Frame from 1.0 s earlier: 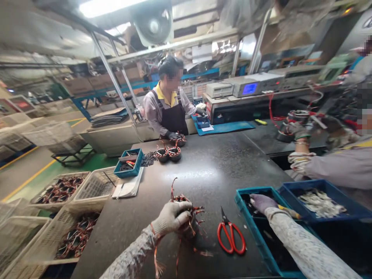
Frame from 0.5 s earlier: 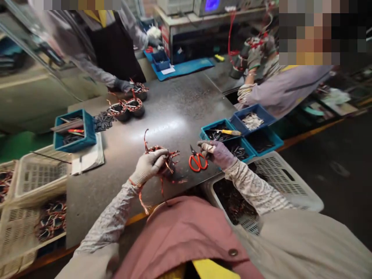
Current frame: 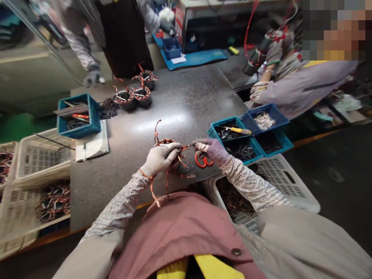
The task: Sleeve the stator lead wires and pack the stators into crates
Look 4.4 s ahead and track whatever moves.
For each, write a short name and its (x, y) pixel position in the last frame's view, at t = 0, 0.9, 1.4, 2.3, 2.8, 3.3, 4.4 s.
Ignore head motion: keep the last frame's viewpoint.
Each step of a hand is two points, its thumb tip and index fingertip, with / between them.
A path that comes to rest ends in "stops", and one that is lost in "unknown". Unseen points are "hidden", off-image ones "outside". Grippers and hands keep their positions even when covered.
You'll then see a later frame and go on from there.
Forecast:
black insulating sleeve: (191, 146) (184, 148) (185, 149) (187, 148) (186, 149) (184, 151) (188, 151)
right hand: (193, 146)/(194, 146) (187, 149)/(184, 147) (222, 131)/(223, 132) (188, 151)/(192, 153) (186, 152)/(187, 151) (186, 154)/(188, 156) (192, 158)/(195, 158)

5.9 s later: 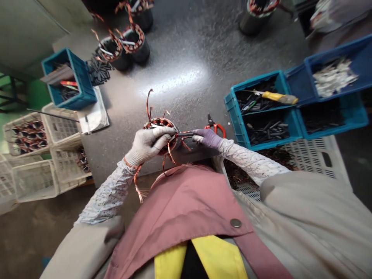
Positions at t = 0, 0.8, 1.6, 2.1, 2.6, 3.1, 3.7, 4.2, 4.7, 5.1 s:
black insulating sleeve: (187, 136) (184, 140) (173, 138) (182, 136) (187, 136) (186, 142) (185, 142) hidden hidden hidden
black insulating sleeve: hidden hidden hidden hidden hidden (189, 130) (187, 130) (187, 129) (182, 134) (178, 137)
left hand: (167, 136)/(173, 132) (165, 135)/(171, 133) (164, 134)/(167, 131) (162, 137)/(166, 133) (165, 135)/(169, 132) (167, 134)/(170, 129) (167, 134)/(172, 130) (167, 134)/(171, 130) (165, 136)/(169, 133) (153, 130)/(155, 125)
right hand: (190, 138)/(187, 139) (184, 139)/(185, 147) (183, 137)/(184, 142) (246, 97)/(244, 96) (246, 89)/(247, 91) (191, 132)/(195, 132) (187, 130)/(190, 131) (183, 132)/(186, 136) unknown

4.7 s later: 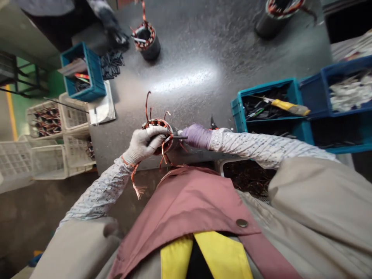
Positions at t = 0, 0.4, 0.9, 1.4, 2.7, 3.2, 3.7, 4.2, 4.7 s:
black insulating sleeve: (182, 135) (178, 138) (189, 134) hidden hidden hidden hidden hidden hidden
left hand: (163, 136)/(167, 133) (151, 129)/(154, 125) (145, 141)/(153, 133) (148, 148)/(161, 139) (151, 121)/(155, 121) (152, 120)/(156, 120) (150, 121)/(156, 120) (148, 121)/(155, 120) (152, 126)/(155, 123)

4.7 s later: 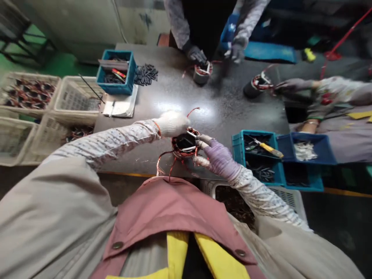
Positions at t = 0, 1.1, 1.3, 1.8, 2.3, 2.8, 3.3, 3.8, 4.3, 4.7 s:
copper-wound stator: (186, 144) (181, 144) (181, 146) (181, 146) (182, 146) (181, 147) (179, 147) (182, 146) (178, 146) (175, 144)
copper-wound stator: hidden (161, 126) (154, 124) (147, 137) stops
left hand: (185, 132)/(183, 131) (164, 124)/(163, 126) (156, 127)/(156, 129) (164, 140)/(167, 137) (191, 160)/(188, 163) (174, 178)/(172, 176) (172, 174)/(172, 176) (176, 157)/(183, 150) (197, 172)/(193, 174) (182, 162)/(181, 155)
right hand: (193, 159)/(193, 144) (197, 140)/(196, 135) (185, 141)/(181, 136) (189, 150)/(187, 142) (188, 157)/(186, 146) (180, 156)/(181, 156) (182, 144)/(181, 143) (187, 150)/(186, 144) (186, 153)/(184, 147) (177, 124)/(174, 129)

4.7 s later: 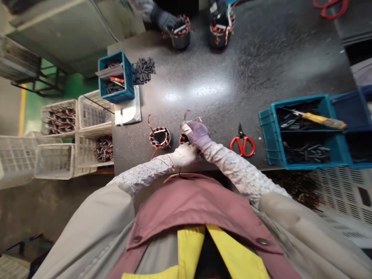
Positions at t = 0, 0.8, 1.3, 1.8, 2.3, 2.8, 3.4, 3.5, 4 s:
left hand: (201, 158)/(198, 151) (177, 125)/(176, 124) (186, 137)/(190, 129) (196, 145)/(193, 146) (191, 153)/(190, 154) (187, 141)/(188, 141) (190, 145)/(189, 148) (196, 155)/(195, 157) (262, 153)/(253, 162)
right hand: (187, 120)/(185, 126) (192, 135)/(195, 136) (198, 143)/(197, 141) (193, 151)/(194, 141) (191, 150)/(192, 143) (203, 127)/(196, 127) (193, 146)/(194, 139) (192, 157)/(194, 149) (249, 158)/(246, 157)

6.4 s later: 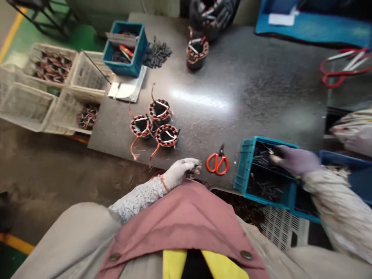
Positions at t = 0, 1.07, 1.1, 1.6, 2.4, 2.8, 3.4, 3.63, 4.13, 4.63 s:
black marker pen: hidden (162, 130) (164, 131) (156, 122) (145, 98) (137, 124) (110, 121) (143, 146) (254, 180) hidden
left hand: (197, 165)/(199, 163) (127, 150)/(136, 154) (127, 149)/(136, 154) (122, 148)/(130, 151) (116, 148)/(125, 151) (114, 149)/(122, 151) (130, 151)/(139, 141) (153, 164)/(164, 145) (220, 159)/(224, 148) (142, 141)/(142, 127)
right hand: (271, 157)/(272, 155) (165, 134)/(169, 135) (166, 134)/(170, 136) (160, 125)/(166, 129) (148, 103)/(153, 105) (140, 128)/(148, 128) (120, 120)/(136, 124) (149, 144)/(160, 149) (253, 167)/(250, 172) (235, 148)/(238, 143)

